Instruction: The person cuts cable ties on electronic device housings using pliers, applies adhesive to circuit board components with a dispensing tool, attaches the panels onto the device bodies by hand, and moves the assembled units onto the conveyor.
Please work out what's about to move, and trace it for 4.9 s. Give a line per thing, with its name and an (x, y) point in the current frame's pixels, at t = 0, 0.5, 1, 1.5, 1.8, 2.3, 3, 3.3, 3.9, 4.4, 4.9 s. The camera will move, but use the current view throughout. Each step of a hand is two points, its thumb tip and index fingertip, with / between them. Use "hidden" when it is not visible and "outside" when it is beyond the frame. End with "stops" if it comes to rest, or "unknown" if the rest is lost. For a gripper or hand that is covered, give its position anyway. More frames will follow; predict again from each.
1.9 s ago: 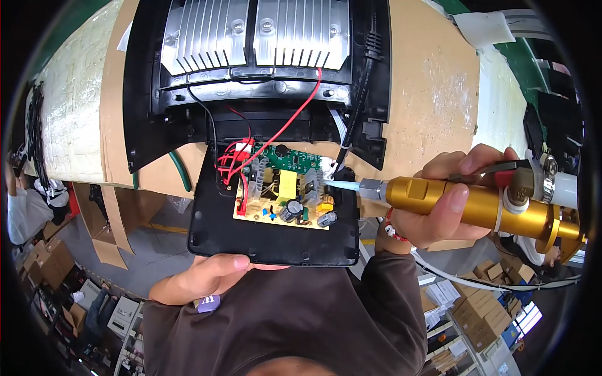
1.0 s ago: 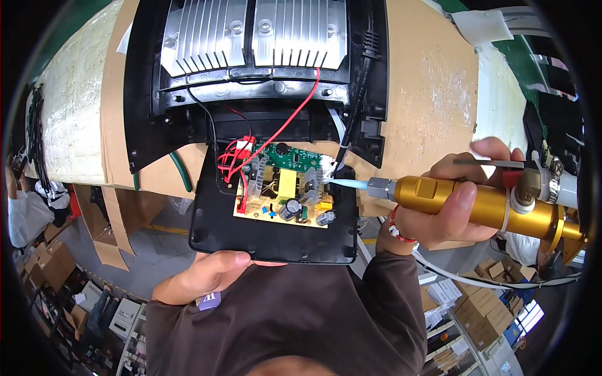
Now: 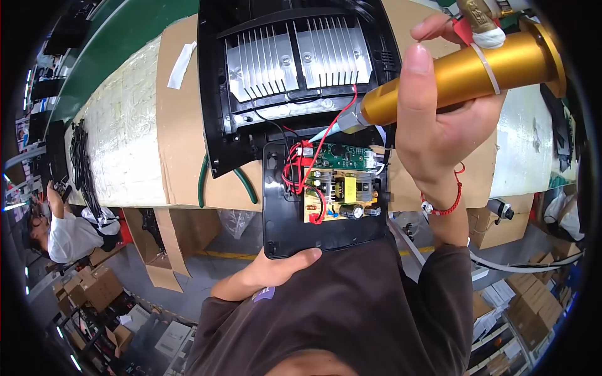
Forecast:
gold adhesive dispenser with blue nozzle: (456, 78) (461, 79) (460, 87) (461, 96) (464, 96) (482, 194) (472, 184) (467, 171) (529, 132) (534, 98) (532, 97)
black top panel with circuit board: (325, 197) (326, 197) (325, 196) (325, 195) (324, 195) (329, 211) (329, 213) (330, 211) (328, 206) (316, 187) (336, 169)
left hand: (315, 255)/(319, 242) (317, 248)/(315, 247) (318, 247)/(319, 243) (318, 244)/(322, 237) (315, 246)/(322, 232) (307, 242)/(331, 251) (309, 242)/(329, 253) (310, 262)/(327, 243) (288, 213)/(257, 196) (230, 219)/(199, 162) (244, 178)/(209, 147)
right hand: (411, 54)/(430, 24) (422, 51)/(451, 22) (421, 60)/(458, 15) (422, 77)/(458, 15) (419, 79)/(459, 10) (465, 180)/(518, 79) (441, 174)/(505, 87) (447, 165)/(500, 71) (523, 120)/(535, 95) (537, 112)/(552, 112) (392, 180)/(419, 95)

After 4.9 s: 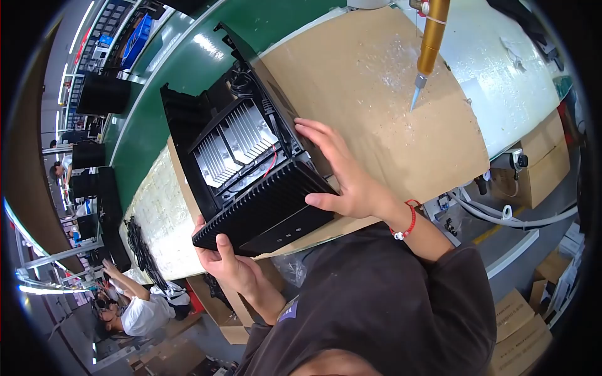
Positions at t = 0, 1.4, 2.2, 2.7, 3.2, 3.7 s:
black top panel with circuit board: (268, 211) (89, 30) (59, 76) (71, 59) (102, 38) (65, 56)
black device housing with heat sinks: (237, 146) (201, 69) (156, 92) (168, 89) (189, 78) (158, 74)
left hand: (219, 233)/(203, 220) (49, 98)/(49, 91) (74, 115)/(59, 115) (50, 128)/(60, 95) (58, 103)/(74, 75) (44, 149)/(70, 103)

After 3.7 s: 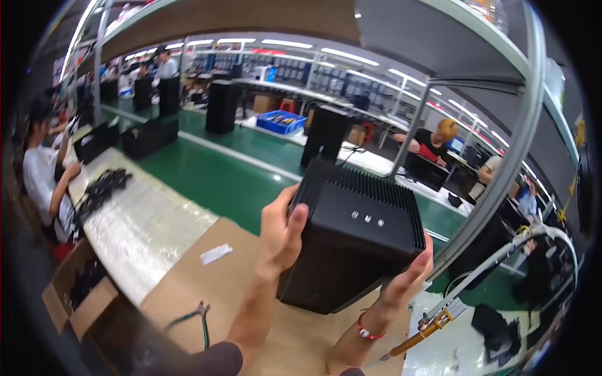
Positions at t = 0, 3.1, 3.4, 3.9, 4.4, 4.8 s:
black device housing with heat sinks: (334, 263) (308, 258) stops
bottle of yellow drink with straw: hidden hidden (281, 331) (250, 369) (260, 374) outside
left hand: (305, 209)/(304, 185) (199, 225)/(194, 229) (199, 222)/(193, 227) (197, 219)/(196, 220) stops
right hand: (430, 254)/(418, 224) (241, 192)/(260, 183) (250, 345)/(281, 323) (251, 366)/(269, 345) (267, 360)/(283, 349) (273, 362)/(286, 354)

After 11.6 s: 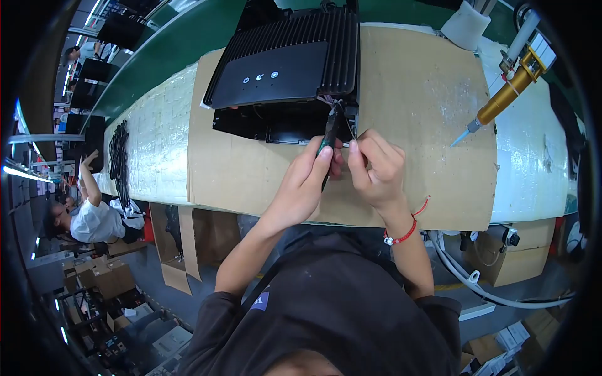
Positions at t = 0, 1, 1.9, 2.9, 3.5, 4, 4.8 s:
gold adhesive dispenser with blue nozzle: (506, 94) (506, 94) (506, 94) (467, 116) (404, 87) (392, 99) (383, 95)
green-handled cutting pliers: (329, 136) (212, 229) (216, 170) stops
black top panel with circuit board: (279, 66) hidden (207, 189) (317, 193) (317, 206) stops
left hand: (330, 148)/(342, 148) (195, 237)/(207, 232) (205, 227)/(254, 201) (293, 224)/(293, 184) (289, 234)/(304, 210) (286, 230)/(298, 210) (289, 227)/(294, 213)
right hand: (354, 143)/(360, 154) (153, 126)/(157, 116) (221, 184)/(241, 161) (453, 88)/(474, 50) (403, 73)/(426, 37) (383, 84)/(438, 48) (385, 83)/(423, 70)

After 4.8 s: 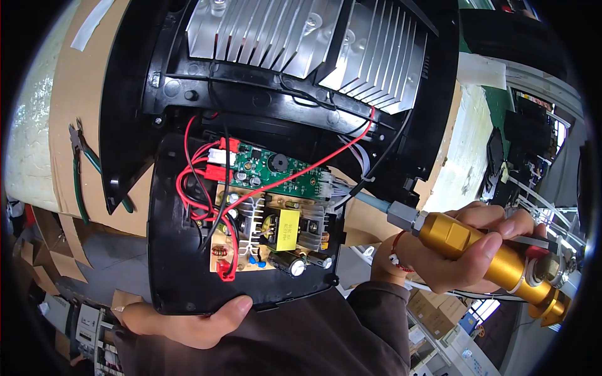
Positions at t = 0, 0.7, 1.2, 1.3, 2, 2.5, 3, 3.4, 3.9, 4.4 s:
gold adhesive dispenser with blue nozzle: (482, 252) (489, 274) (470, 271) (470, 271) (471, 265) (476, 262) (486, 240) (503, 203) (501, 175) (501, 185)
black top panel with circuit board: (245, 227) (254, 232) (264, 236) (262, 236) (266, 231) (265, 231) (242, 214) (262, 220) stops
left hand: (241, 299)/(241, 276) (240, 305)/(242, 263) (239, 297)/(235, 268) (240, 297)/(234, 272) (241, 293)/(237, 279) (247, 292)/(242, 271) (245, 287)/(245, 262) (270, 296)/(270, 272) (274, 298)/(272, 295) (275, 296)/(275, 288)
right hand: (491, 236)/(510, 226) (499, 243)/(526, 236) (480, 258)/(511, 242) (480, 260)/(510, 242) (484, 257)/(509, 229) (493, 256)/(514, 224) (525, 229)/(539, 186) (553, 189)/(543, 154) (537, 153)/(527, 127) (534, 158)/(528, 132)

